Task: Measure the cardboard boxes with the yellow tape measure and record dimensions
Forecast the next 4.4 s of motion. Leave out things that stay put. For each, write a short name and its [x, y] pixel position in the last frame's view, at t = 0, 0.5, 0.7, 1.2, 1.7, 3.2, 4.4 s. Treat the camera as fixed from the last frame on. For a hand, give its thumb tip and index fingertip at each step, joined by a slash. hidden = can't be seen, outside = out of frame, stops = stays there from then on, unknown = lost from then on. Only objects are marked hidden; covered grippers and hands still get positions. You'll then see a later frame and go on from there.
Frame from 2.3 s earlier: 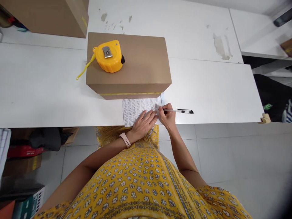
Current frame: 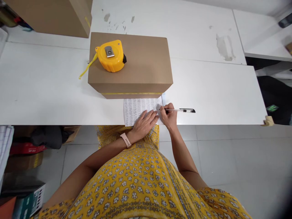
left hand: [153, 124]/[158, 116] [153, 124]/[158, 117] [154, 124]/[158, 117] [154, 124]/[157, 117] [153, 124]/[157, 117] [154, 124]/[158, 117] [120, 65]/[104, 40]
right hand: [160, 106]/[164, 111] [161, 106]/[165, 111] [162, 106]/[165, 111] [161, 106]/[165, 111] [161, 106]/[165, 111] [162, 106]/[166, 110] [184, 102]/[179, 97]

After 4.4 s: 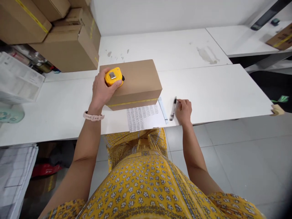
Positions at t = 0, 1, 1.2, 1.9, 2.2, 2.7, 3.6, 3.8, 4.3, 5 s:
yellow tape measure: [114, 77] [117, 122] [77, 88] [88, 82] [88, 82] [93, 88] [143, 110] [143, 110] [104, 116] [128, 109]
cardboard box with yellow tape stripe: [132, 84] [132, 84] [132, 84] [132, 84] [132, 84] [132, 84] [132, 84] [132, 84] [128, 86] [125, 69]
left hand: [121, 83]/[109, 69] [114, 118]/[115, 110] [71, 78]/[77, 80] [80, 69]/[87, 77] [79, 69]/[87, 78] [86, 83]/[94, 82] [139, 105]/[145, 106] [139, 104]/[144, 105] [104, 114]/[101, 109] [129, 111]/[128, 103]
right hand: [180, 105]/[176, 101] [154, 116]/[152, 111] [177, 66]/[173, 73] [148, 68]/[153, 68] [149, 68]/[153, 70] [151, 62]/[160, 69] [126, 62]/[132, 64] [124, 56]/[131, 61] [161, 82]/[159, 78] [141, 45]/[138, 50]

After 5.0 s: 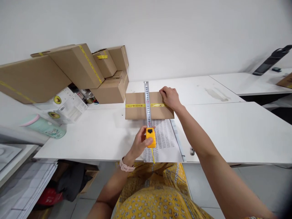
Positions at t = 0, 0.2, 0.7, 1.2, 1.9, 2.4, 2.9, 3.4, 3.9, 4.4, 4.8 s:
yellow tape measure: [151, 137] [152, 137] [153, 139] [154, 139] [153, 154] [156, 166] [163, 168] [142, 120] [140, 110] stops
cardboard box with yellow tape stripe: [149, 106] [149, 105] [149, 105] [149, 105] [148, 115] stops
black and clear pen: [191, 147] [191, 147] [191, 147] [191, 147] [191, 147] [191, 147] [191, 147] [193, 141] [214, 152] [181, 151] [176, 144]
left hand: [153, 138]/[151, 131] [154, 138]/[154, 132] [155, 139]/[154, 134] [155, 140]/[154, 133] [157, 161]/[152, 145] [159, 175]/[156, 154] [166, 184]/[160, 153] [149, 131]/[140, 113] [151, 134]/[150, 127] [165, 161]/[165, 150] [166, 163]/[164, 152]
right hand: [162, 92]/[159, 94] [162, 91]/[156, 90] [159, 94]/[151, 90] [159, 94]/[151, 90] [154, 108]/[156, 101] [182, 120]/[175, 112] [175, 157]/[174, 163] [191, 138]/[198, 135] [211, 146]/[205, 140] [178, 146]/[171, 144] [164, 144]/[166, 145]

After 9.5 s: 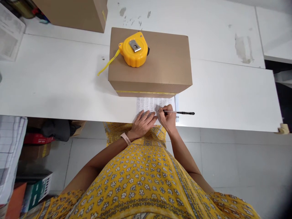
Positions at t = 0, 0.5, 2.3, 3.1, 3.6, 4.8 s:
yellow tape measure: [135, 50] [135, 50] [135, 50] [143, 68] [151, 96] [90, 43]
black and clear pen: [177, 112] [177, 113] [192, 111] [203, 126] stops
left hand: [156, 126]/[157, 117] [156, 126]/[157, 117] [156, 125]/[156, 118] [153, 72]/[141, 49] [155, 97]/[153, 77] [80, 25]/[91, 36]
right hand: [160, 109]/[163, 112] [161, 109]/[163, 113] [192, 103]/[187, 99] [204, 104]/[199, 98] [201, 90]/[179, 101] [187, 49]/[188, 65]

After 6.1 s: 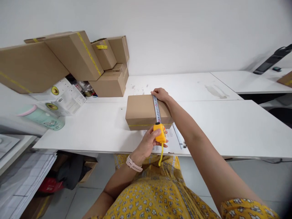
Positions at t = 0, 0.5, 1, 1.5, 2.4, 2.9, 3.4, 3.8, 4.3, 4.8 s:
yellow tape measure: [159, 133] [143, 137] [120, 118] [149, 134] [155, 138] [135, 125] [149, 129] [140, 134] [151, 165] [155, 165]
cardboard box with yellow tape stripe: [148, 112] [148, 112] [150, 111] [149, 102] [149, 101] [147, 99] [147, 98] [148, 101] [151, 118] [151, 118]
left hand: [161, 129]/[163, 129] [148, 139]/[144, 127] [124, 119]/[121, 111] [154, 138]/[151, 126] [160, 142]/[155, 129] [142, 126]/[134, 117] [154, 132]/[149, 121] [146, 137]/[140, 125] [152, 178]/[156, 151] [157, 179]/[155, 143]
right hand: [151, 93]/[154, 96] [169, 84]/[167, 90] [169, 101]/[170, 99] [164, 86]/[158, 86] [159, 88]/[153, 83] [161, 92]/[158, 91] [159, 94]/[156, 95] [160, 112]/[156, 108] [202, 132]/[198, 117] [174, 145]/[170, 141]

